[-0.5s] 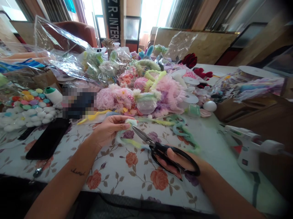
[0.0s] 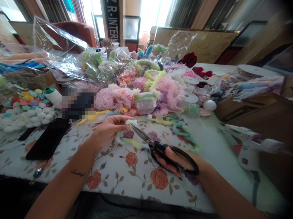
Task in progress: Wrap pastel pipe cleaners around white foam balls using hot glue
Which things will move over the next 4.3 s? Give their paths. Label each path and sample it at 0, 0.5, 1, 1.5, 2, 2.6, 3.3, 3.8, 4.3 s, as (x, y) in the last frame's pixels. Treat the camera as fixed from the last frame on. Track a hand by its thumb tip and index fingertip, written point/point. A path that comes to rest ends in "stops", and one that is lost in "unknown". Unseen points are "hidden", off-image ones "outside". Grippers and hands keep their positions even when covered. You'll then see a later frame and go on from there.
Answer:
left hand: (133, 127)/(134, 119) (133, 126)/(135, 119) (133, 127)/(135, 121) (133, 129)/(135, 121) (133, 131)/(135, 124) stops
right hand: (165, 149)/(166, 166) (163, 151)/(170, 167) (159, 154)/(168, 167) (159, 154)/(168, 167) (161, 155)/(170, 168) (160, 156)/(168, 167) (161, 154)/(171, 167) stops

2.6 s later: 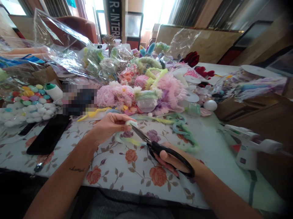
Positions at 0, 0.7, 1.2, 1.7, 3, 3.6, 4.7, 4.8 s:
foam ball wrapped in pastel pipe cleaner: (131, 124) (131, 125) (131, 126) (131, 124) (129, 116) (133, 120) (136, 134) (134, 132)
pastel green, yellow and blue pipe cleaner: (135, 142) (135, 143) (135, 143) (135, 143) (136, 139) (154, 124) (151, 128) (151, 128)
black-handled scissors: (160, 151) (162, 152) (161, 152) (161, 152) (140, 158) stops
left hand: (133, 129)/(135, 123) (133, 129)/(136, 124) (133, 130)/(135, 125) (132, 129)/(134, 123) (132, 122)/(132, 113) (121, 106)/(123, 108) (138, 138)/(143, 130) (136, 135)/(141, 129)
right hand: (160, 153)/(168, 165) (161, 151)/(170, 165) (161, 152)/(170, 164) (162, 152)/(168, 164) (140, 142)/(141, 136) (159, 127)/(159, 129) (148, 125)/(146, 125) (149, 124)/(147, 124)

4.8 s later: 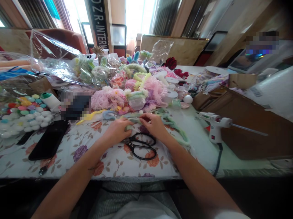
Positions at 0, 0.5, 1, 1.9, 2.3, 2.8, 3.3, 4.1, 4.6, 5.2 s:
foam ball wrapped in pastel pipe cleaner: (130, 127) (127, 115) (127, 117) (124, 111) (133, 123) (138, 119) (135, 123) (128, 116) stops
pastel green, yellow and blue pipe cleaner: (143, 121) (156, 127) (161, 131) (148, 122) (147, 126) (167, 134) (164, 132) (164, 132) (164, 132) hidden
white hot glue gun: (216, 124) (216, 124) (216, 124) (216, 124) (216, 124) (216, 124) (216, 124) (220, 124) (214, 123) (156, 131)
left hand: (131, 129)/(135, 124) (125, 112)/(124, 110) (132, 121)/(130, 113) (127, 115)/(127, 109) (132, 125)/(138, 118) (133, 120)/(135, 113) (136, 124)/(137, 118) (129, 116)/(128, 112) stops
right hand: (141, 119)/(139, 119) (128, 126)/(130, 112) (135, 123)/(132, 112) (141, 120)/(142, 117) (135, 127)/(132, 119) (139, 124)/(138, 119) (136, 126)/(135, 122) (219, 128)/(223, 125) (196, 126)/(195, 128) (145, 136)/(144, 140)

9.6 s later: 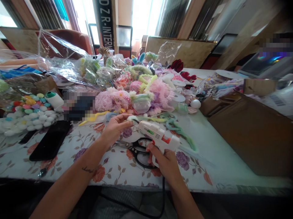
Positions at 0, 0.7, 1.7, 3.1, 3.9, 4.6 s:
foam ball wrapped in pastel pipe cleaner: (132, 119) (132, 119) (128, 116) (138, 126) stops
white hot glue gun: (162, 137) (162, 137) (164, 138) (223, 130) stops
left hand: (134, 121)/(133, 116) (134, 120)/(132, 115) (129, 116)/(128, 112) (138, 126)/(135, 122) (141, 129)/(140, 126) (140, 129)/(139, 127)
right hand: (148, 143)/(148, 149) (149, 143)/(148, 149) (153, 142)/(149, 143) (143, 119)/(144, 124) (144, 126)/(145, 130) (142, 128)/(143, 130)

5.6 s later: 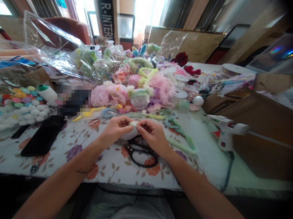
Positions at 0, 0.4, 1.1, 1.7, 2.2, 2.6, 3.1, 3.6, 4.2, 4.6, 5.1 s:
foam ball wrapped in pastel pipe cleaner: (133, 125) (134, 125) (133, 126) (133, 125) (135, 124) (136, 125) (135, 126) (137, 124) (139, 125) (139, 126) (136, 126)
left hand: (135, 126)/(135, 125) (134, 125)/(136, 124) (134, 127)/(136, 124) (132, 119)/(138, 121) (138, 128)/(137, 120) (138, 125)/(134, 123) (137, 125)/(134, 124) (136, 123)/(136, 122) (136, 128)/(137, 123) stops
right hand: (136, 126)/(137, 128) (136, 126)/(136, 128) (136, 127)/(135, 128) (138, 125)/(137, 124) (137, 127)/(137, 122) (136, 127)/(136, 123) (137, 129)/(136, 124) (137, 128)/(137, 123) (136, 128)/(137, 122) (138, 128)/(136, 123) (139, 129)/(135, 124)

